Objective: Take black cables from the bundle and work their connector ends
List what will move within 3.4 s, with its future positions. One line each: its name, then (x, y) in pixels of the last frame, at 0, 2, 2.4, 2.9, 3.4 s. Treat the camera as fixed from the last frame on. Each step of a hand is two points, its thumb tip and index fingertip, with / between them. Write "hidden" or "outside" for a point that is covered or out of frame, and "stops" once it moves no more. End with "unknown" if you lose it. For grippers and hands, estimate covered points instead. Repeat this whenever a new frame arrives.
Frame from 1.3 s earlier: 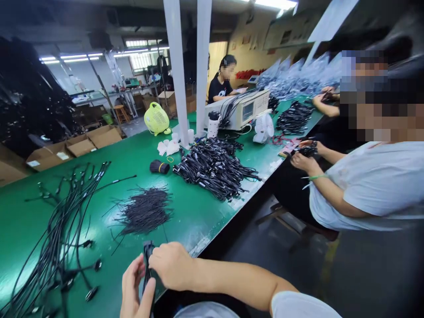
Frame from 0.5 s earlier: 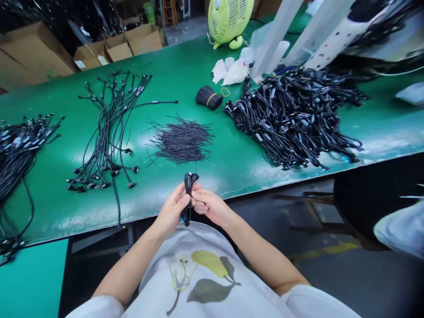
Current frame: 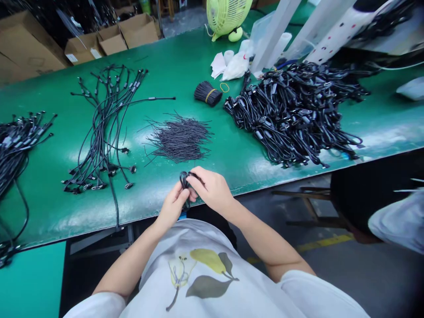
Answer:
black cable with connectors: (185, 187) (193, 198) (188, 190) (179, 193) (185, 202)
left hand: (191, 187)/(194, 183) (186, 199)/(180, 211) (182, 198)/(179, 203) unknown
right hand: (189, 177)/(190, 178) (198, 180)/(198, 176) (202, 189)/(195, 172) (180, 195)/(183, 203) (179, 202)/(185, 203)

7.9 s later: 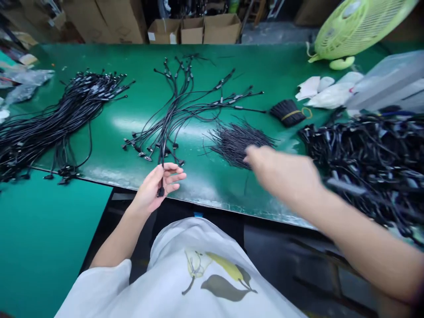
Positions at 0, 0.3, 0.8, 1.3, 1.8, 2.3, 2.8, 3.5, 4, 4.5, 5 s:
black cable with connectors: (164, 150) (235, 202) (227, 159) (220, 159) (243, 200) (241, 185) (254, 204) (251, 208) (245, 212) (226, 218) (235, 205)
left hand: (167, 163)/(178, 167) (228, 209)/(230, 217) (201, 168)/(210, 163) (185, 165)/(194, 154) (246, 212)/(241, 221) (242, 189)/(236, 193) (239, 203)/(230, 222) (248, 210)/(238, 216) (244, 209)/(232, 212) (237, 215)/(223, 216) (234, 208)/(225, 217)
right hand: (249, 157)/(252, 159) (248, 198)/(253, 200) (295, 202)/(281, 191) (296, 184)/(282, 180) (248, 212)/(247, 212) (259, 175)/(248, 176) (296, 185)/(255, 181) (268, 182)/(250, 194) (259, 184)/(252, 187) (231, 214)/(228, 208) (262, 193)/(252, 186)

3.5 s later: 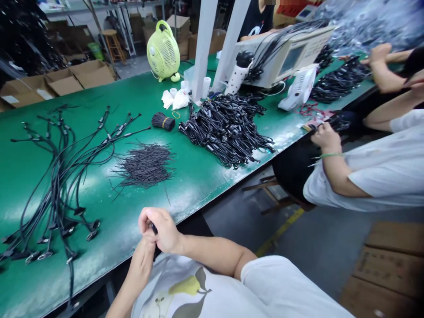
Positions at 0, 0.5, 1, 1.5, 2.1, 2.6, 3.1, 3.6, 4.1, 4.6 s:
black cable with connectors: (154, 235) (154, 242) (151, 256) (153, 235) (140, 224) (157, 216) (164, 218) (150, 216) (125, 218) (138, 218)
left hand: (153, 239)/(160, 244) (153, 239)/(156, 244) (154, 248)/(152, 253) (149, 243)/(153, 254) (140, 228)/(149, 229) (152, 232)/(153, 234) (153, 233)/(153, 228) (142, 226)/(145, 213) (118, 218)/(130, 208) (150, 236)/(157, 236)
right hand: (143, 208)/(142, 226) (144, 212)/(139, 220) (150, 251)/(152, 242) (167, 205)/(160, 204) (181, 168)/(179, 169) (149, 242)/(149, 237) (148, 240)/(154, 232) (136, 234)/(142, 230) (128, 213)/(128, 219) (142, 224)/(145, 226)

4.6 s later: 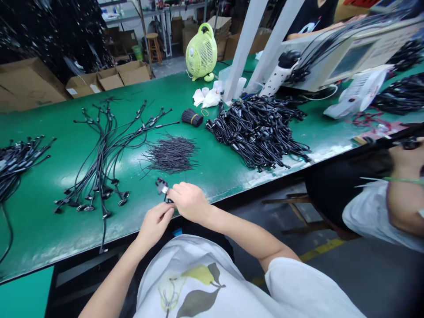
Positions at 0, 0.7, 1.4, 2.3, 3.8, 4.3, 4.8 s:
black cable with connectors: (165, 193) (169, 192) (167, 186) (269, 148) hidden hidden hidden
black cable with connectors: hidden hidden hidden hidden (94, 138) (74, 125) (150, 181)
left hand: (173, 209)/(177, 212) (172, 200)/(175, 190) (161, 189)/(166, 176) (194, 182)/(194, 169) (75, 170)/(79, 170) (36, 202)/(43, 207) (154, 209)/(163, 206)
right hand: (169, 197)/(169, 201) (173, 186)/(174, 195) (171, 197)/(173, 196) (258, 146)/(271, 135) (122, 145)/(119, 138) (90, 80)/(99, 90) unknown

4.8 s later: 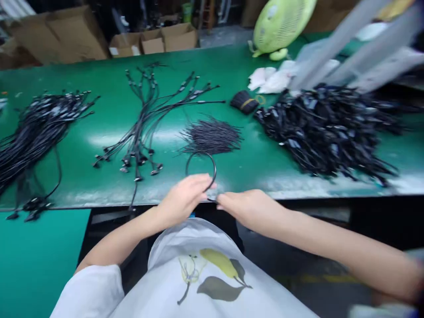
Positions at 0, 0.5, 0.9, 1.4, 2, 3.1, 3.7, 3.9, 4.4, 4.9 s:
black cable with connectors: (202, 159) (200, 150) (218, 187) (217, 181) (220, 193) (218, 209) (209, 202) (203, 187) (207, 183) (213, 177)
left hand: (204, 190)/(209, 190) (165, 155)/(175, 146) (219, 198)/(219, 199) (212, 183)/(211, 198) (218, 198)/(214, 205) (220, 214)/(213, 224) (208, 202)/(203, 211) (203, 189)/(200, 202) (208, 183)/(209, 187) (208, 185)/(213, 180)

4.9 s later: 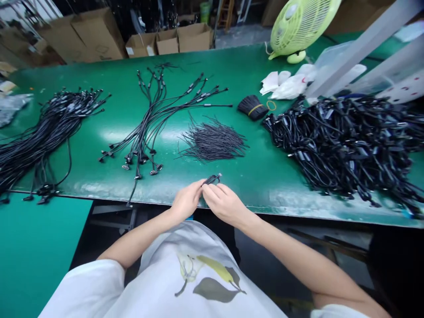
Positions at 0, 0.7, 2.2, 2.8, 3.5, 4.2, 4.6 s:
black cable with connectors: (208, 183) (212, 191) (203, 191) (205, 188) (202, 178) (209, 179) (378, 107)
left hand: (202, 190)/(209, 185) (207, 199)/(210, 199) (208, 185)/(210, 187) (204, 190)/(205, 190) (206, 174)/(203, 170) (212, 179)/(217, 171) (175, 187)/(177, 180)
right hand: (207, 199)/(203, 194) (206, 200)/(205, 203) (209, 194)/(208, 205) (210, 190)/(213, 190) (202, 186)/(204, 174) (208, 184)/(207, 180) (354, 109)/(366, 104)

